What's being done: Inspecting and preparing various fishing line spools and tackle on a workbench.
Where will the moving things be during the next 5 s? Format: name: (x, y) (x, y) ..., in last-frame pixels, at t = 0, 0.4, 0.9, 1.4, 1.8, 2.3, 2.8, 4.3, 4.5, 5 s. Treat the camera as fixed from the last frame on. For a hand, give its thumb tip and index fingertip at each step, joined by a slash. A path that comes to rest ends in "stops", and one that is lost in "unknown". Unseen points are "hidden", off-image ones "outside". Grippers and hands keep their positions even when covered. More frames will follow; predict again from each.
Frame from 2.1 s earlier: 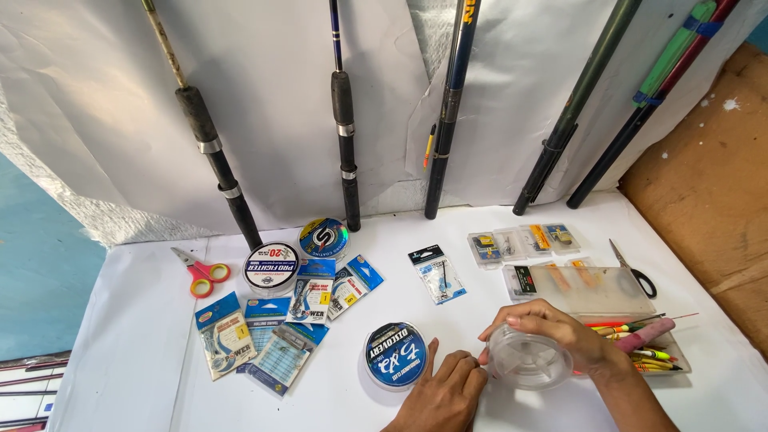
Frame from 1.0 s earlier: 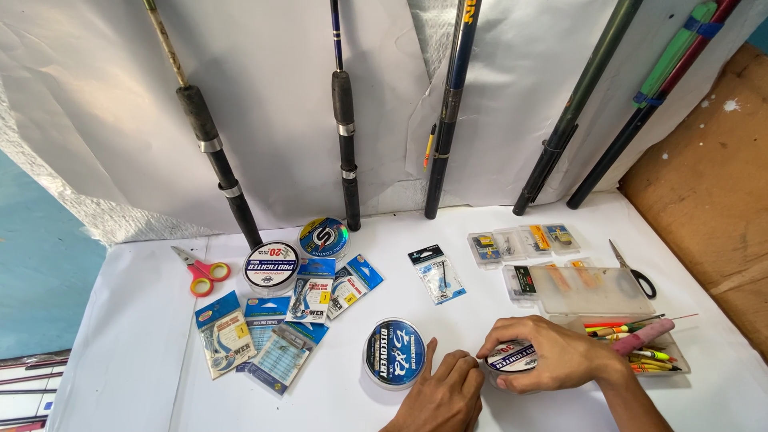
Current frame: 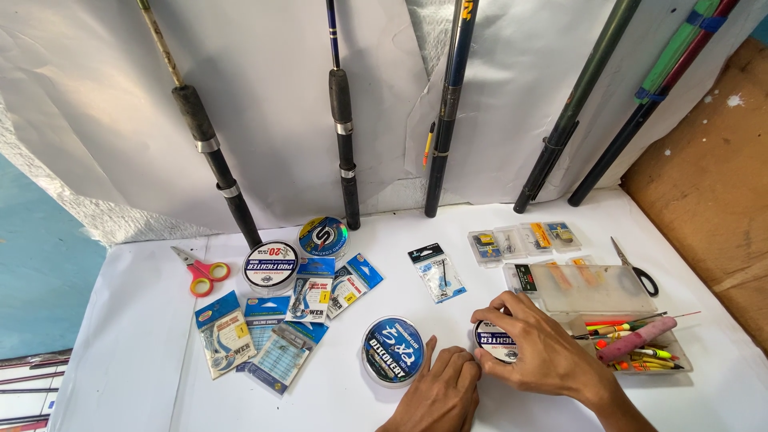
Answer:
clear Pro Fighter line spool: (498, 340) (491, 332) (484, 328) (482, 325) (485, 325) (487, 323) (486, 322) (501, 326) (508, 331) (521, 344)
left hand: (470, 389)/(477, 369) (471, 389)/(474, 368) (470, 391)/(474, 381) (475, 387)/(479, 371) (470, 384)/(476, 376) (469, 382)/(474, 386) (481, 385)/(484, 372) (474, 385)/(488, 359) (483, 390)/(488, 364) (489, 398)/(485, 374)
right hand: (479, 353)/(472, 323) (472, 342)/(473, 304) (467, 335)/(476, 295) (470, 335)/(478, 297) (474, 332)/(486, 296) (490, 318)/(487, 294) (503, 305)/(489, 290) (511, 278)/(466, 300) (508, 281)/(470, 308) (506, 296)/(484, 323)

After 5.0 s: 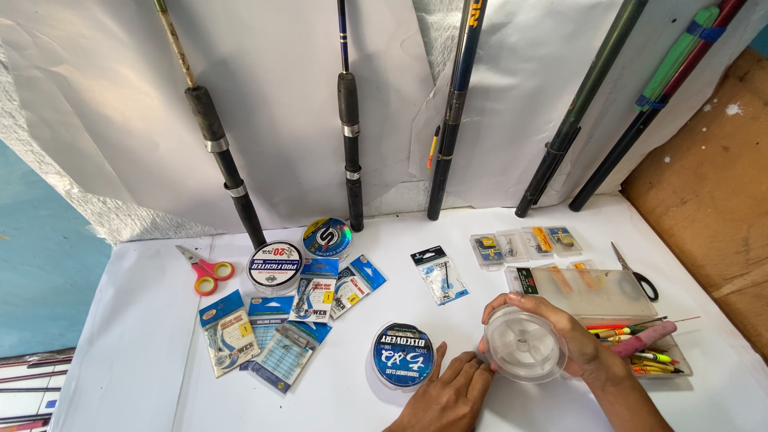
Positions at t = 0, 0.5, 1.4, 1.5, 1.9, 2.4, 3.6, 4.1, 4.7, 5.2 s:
clear Pro Fighter line spool: (524, 344) (530, 357) (527, 370) (525, 370) (519, 364) (507, 354) (494, 335) (484, 326) (501, 322) (490, 323)
left hand: (492, 398)/(488, 374) (490, 394)/(487, 374) (487, 394)/(482, 379) (484, 391)/(481, 381) (483, 392)/(481, 380) (478, 389)/(481, 374) (460, 378)/(472, 369) (468, 376)/(471, 371) (484, 369)/(492, 358) (479, 368)/(484, 367)
right hand: (510, 296)/(488, 324) (506, 316)/(492, 347) (502, 358)/(493, 374) (499, 358)/(492, 371) (497, 363)/(491, 367) (492, 368)/(482, 352) (469, 347)/(463, 311) (460, 340)/(476, 295) (502, 324)/(514, 295) (511, 299)/(486, 286)

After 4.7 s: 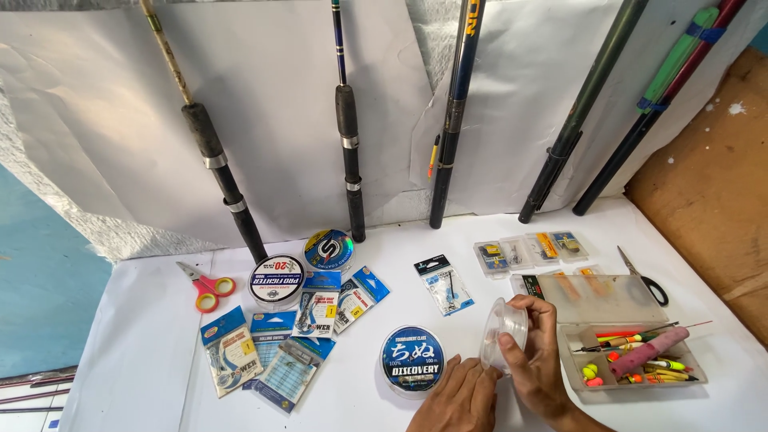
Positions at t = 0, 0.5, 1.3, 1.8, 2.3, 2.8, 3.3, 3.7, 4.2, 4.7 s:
clear Pro Fighter line spool: (504, 335) (493, 336) (508, 336) (523, 350) (533, 366) (525, 369) (511, 359) (510, 360) (502, 353) (495, 346)
left hand: (488, 383)/(496, 372) (483, 383)/(488, 381) (485, 394)/(491, 371) (492, 394)/(491, 376) (485, 388)/(488, 381) (485, 390)/(484, 384) (481, 391)/(484, 380) (480, 394)/(485, 389) (480, 393)/(485, 394) (478, 387)/(482, 388)
right hand: (505, 337)/(517, 306) (514, 311)/(488, 297) (513, 290)/(475, 303) (511, 306)/(485, 329) (516, 335)/(494, 355) (511, 378)/(488, 367) (497, 383)/(483, 353) (490, 376)/(476, 341) (486, 367)/(479, 327) (482, 354)/(484, 318)

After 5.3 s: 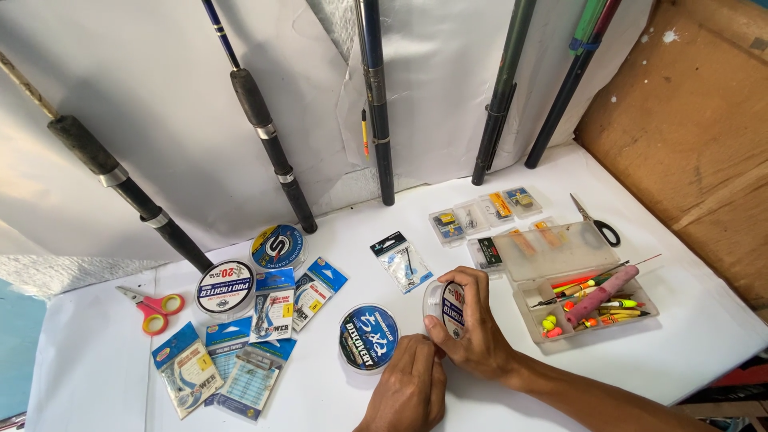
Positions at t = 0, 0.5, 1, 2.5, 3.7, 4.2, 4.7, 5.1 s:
clear Pro Fighter line spool: (445, 310) (447, 303) (451, 299) (461, 314) (492, 330) (496, 330) (476, 319) (465, 309)
blue Discovery line spool: (368, 337) (370, 343) (368, 348) (363, 351) stops
left hand: (437, 357)/(440, 357) (442, 360)/(446, 332) (444, 358)/(444, 326) (430, 370)/(447, 343) (430, 366)/(449, 348) (433, 365)/(448, 350) (433, 369)/(447, 344) (429, 373)/(446, 347)
right hand: (430, 319)/(442, 281) (437, 308)/(456, 279) (450, 293)/(464, 274) (458, 273)/(424, 288) (468, 310)/(448, 325) (477, 347)/(463, 343) (452, 343)/(449, 316) (442, 325)/(438, 292)

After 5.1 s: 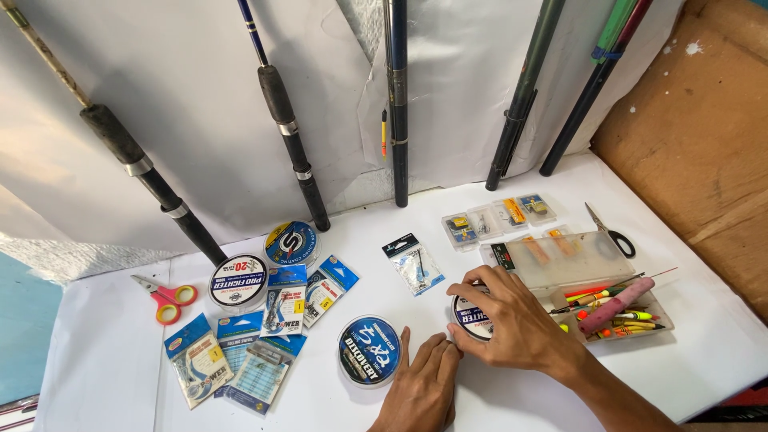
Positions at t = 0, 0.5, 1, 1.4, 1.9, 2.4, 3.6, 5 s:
clear Pro Fighter line spool: (476, 313) (470, 310) (468, 308) (465, 310) (467, 315) (474, 320) (507, 336) (505, 290)
left hand: (438, 377)/(455, 351) (447, 378)/(466, 357) (450, 379)/(467, 369) (453, 378)/(467, 369) (452, 375)/(466, 365) (449, 377)/(466, 364) (455, 376)/(469, 364) (456, 379)/(470, 365)
right hand: (453, 328)/(449, 295) (449, 320)/(451, 284) (462, 309)/(456, 282) (468, 302)/(454, 284) (479, 284)/(452, 283) (473, 281)/(442, 289) (487, 316)/(468, 327) (523, 254)/(484, 255)

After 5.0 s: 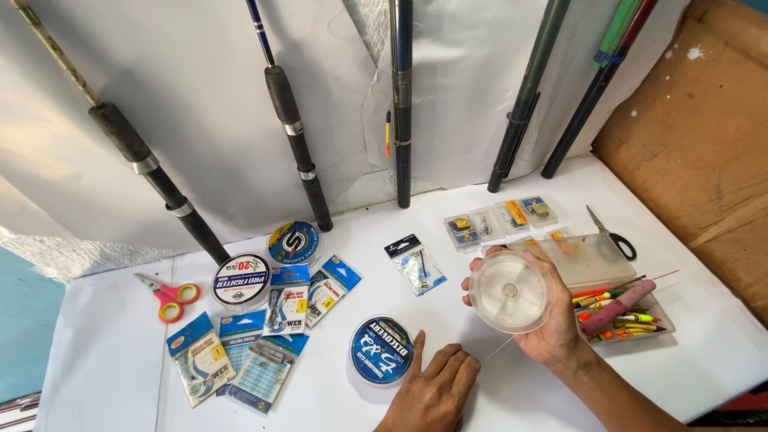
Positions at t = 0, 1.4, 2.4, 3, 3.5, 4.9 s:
clear Pro Fighter line spool: (510, 292) (490, 333) (476, 310) (468, 307) (470, 313) (481, 326)
left hand: (460, 381)/(474, 367) (453, 373)/(461, 356) (441, 384)/(459, 357) (446, 377)/(466, 365) (454, 381)/(471, 368) (450, 376)/(466, 363)
right hand: (528, 256)/(489, 257) (471, 354)/(462, 329) (455, 321)/(459, 281) (457, 310)/(463, 281) (477, 307)/(462, 286) (475, 289)/(445, 296)

